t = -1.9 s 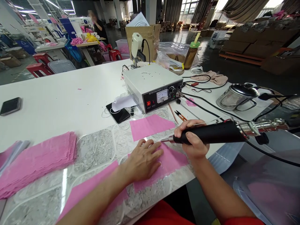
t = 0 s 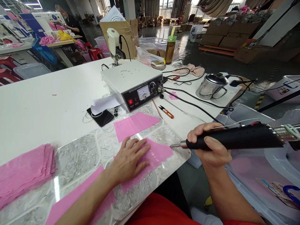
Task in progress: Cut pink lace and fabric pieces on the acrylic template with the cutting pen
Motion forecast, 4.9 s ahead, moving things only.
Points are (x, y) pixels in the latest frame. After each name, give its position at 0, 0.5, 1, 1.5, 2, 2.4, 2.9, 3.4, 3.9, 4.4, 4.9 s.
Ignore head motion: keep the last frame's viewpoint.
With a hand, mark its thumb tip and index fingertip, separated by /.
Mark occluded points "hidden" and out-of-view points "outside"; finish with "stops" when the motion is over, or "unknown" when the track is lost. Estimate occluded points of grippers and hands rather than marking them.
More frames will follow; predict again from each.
black cutting pen: (237, 138) (235, 139) (230, 137) (211, 134) (206, 131) (193, 130) (192, 129) (178, 132) (169, 133) (166, 134) (149, 141)
left hand: (148, 161)/(151, 147) (147, 162)/(150, 146) (148, 163)/(150, 148) (149, 164)/(150, 148) (148, 165)/(150, 148) (149, 165)/(150, 148) (149, 165)/(150, 149) (116, 201)/(120, 180) (123, 199)/(125, 176) (123, 200)/(124, 176) (123, 205)/(121, 179)
right hand: (207, 137)/(207, 131) (205, 139)/(205, 132) (202, 138)/(203, 131) (185, 135)/(186, 129) (180, 134)/(180, 127) (170, 132)/(172, 127) (170, 132)/(172, 127) (156, 134)/(158, 129) (148, 137)/(150, 131) (146, 138)/(148, 132) (130, 146)/(130, 139)

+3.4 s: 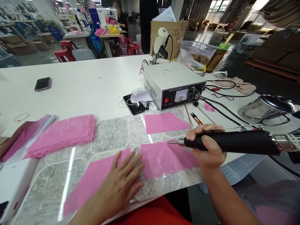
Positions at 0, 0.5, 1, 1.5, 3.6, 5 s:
black cutting pen: (232, 142) (217, 140) (214, 140) (192, 140) (215, 193) (215, 193)
pink fabric piece: (169, 158) (169, 158) (169, 158) (169, 158) (139, 159) (110, 152)
left hand: (139, 180)/(147, 164) (145, 181)/(150, 163) (144, 182)/(149, 162) (145, 186)/(146, 164) (110, 165)/(117, 159) (41, 160)/(45, 162)
right hand: (203, 136)/(206, 131) (193, 135)/(196, 130) (191, 136)/(194, 131) (174, 137)/(176, 131) unknown

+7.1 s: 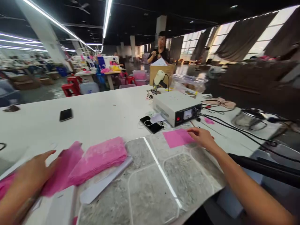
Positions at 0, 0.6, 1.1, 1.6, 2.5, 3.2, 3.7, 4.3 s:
pink fabric piece: (178, 137) (182, 141) (181, 140) (131, 142) hidden hidden hidden hidden
stack of pink lace pieces: (99, 158) (99, 158) (99, 158) (99, 158) (99, 158) (104, 160) (101, 161) (98, 165)
narrow white paper strip: (106, 181) (106, 181) (106, 181) (106, 181) (106, 181) (106, 181) (115, 188) (114, 188)
left hand: (65, 154)/(62, 151) (170, 141)/(166, 140) (171, 139)/(169, 137) (104, 156)/(104, 154) (42, 199)/(46, 192) (87, 180)/(91, 179) (93, 158)/(94, 151) (107, 156)/(105, 152)
right hand: (190, 133)/(187, 133) (195, 138)/(195, 139) unknown

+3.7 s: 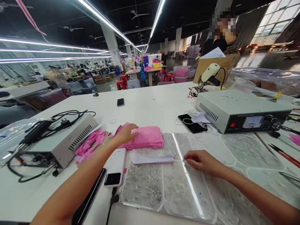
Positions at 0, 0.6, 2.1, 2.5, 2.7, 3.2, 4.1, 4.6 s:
stack of pink lace pieces: (143, 137) (140, 140) hidden (142, 136) (142, 136) (145, 129) (206, 219) (210, 217)
white paper pattern with writing: (200, 117) (200, 117) (192, 117) (218, 138) (237, 151) (245, 159) (195, 181) (192, 184)
narrow white paper strip: (152, 159) (151, 159) (196, 150) stops
left hand: (139, 133)/(138, 129) (147, 136)/(145, 133) unknown
right hand: (187, 162)/(186, 165) (180, 163)/(178, 165) (199, 115)/(194, 111) (239, 136)/(232, 140) (242, 150)/(238, 143) (257, 164)/(242, 141) (220, 201)/(196, 178) (214, 181)/(201, 166)

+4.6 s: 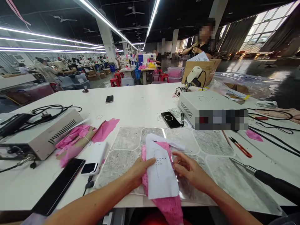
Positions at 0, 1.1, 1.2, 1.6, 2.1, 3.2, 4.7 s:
stack of pink lace pieces: (162, 191) (162, 184) (161, 178) (163, 186) (164, 186) (162, 184) (160, 184)
white paper pattern with writing: (160, 170) (159, 162) (169, 154) (161, 164) (155, 164) (158, 170) (157, 165)
left hand: (158, 159)/(159, 158) (155, 155)/(157, 153) (155, 155)/(156, 153) (148, 148)/(154, 150) (151, 153)/(155, 153) (154, 158)/(155, 157) (155, 159)/(159, 158)
right hand: (172, 164)/(168, 155) (168, 155)/(173, 158) (178, 147)/(184, 149) (153, 163)/(157, 166) (155, 163)/(150, 161) (165, 172)/(156, 161) (164, 146)/(164, 149)

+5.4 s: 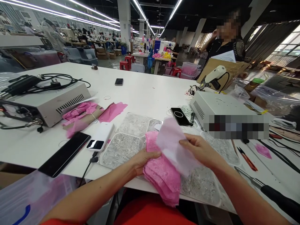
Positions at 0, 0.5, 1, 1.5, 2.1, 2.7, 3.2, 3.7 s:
stack of pink lace pieces: (162, 170) (158, 170) (155, 170) (163, 174) (160, 157) (155, 154) (144, 149) (159, 152)
white paper pattern with writing: (176, 147) (170, 174) (162, 175) (158, 170) (160, 156) (146, 148) (136, 156) (152, 160)
right hand: (178, 142)/(176, 145) (159, 155)/(158, 163) (160, 154)/(156, 152) (161, 148)/(155, 141) (166, 150)/(164, 148) (175, 129)/(172, 131) (180, 127)/(178, 129) (164, 149)/(166, 149)

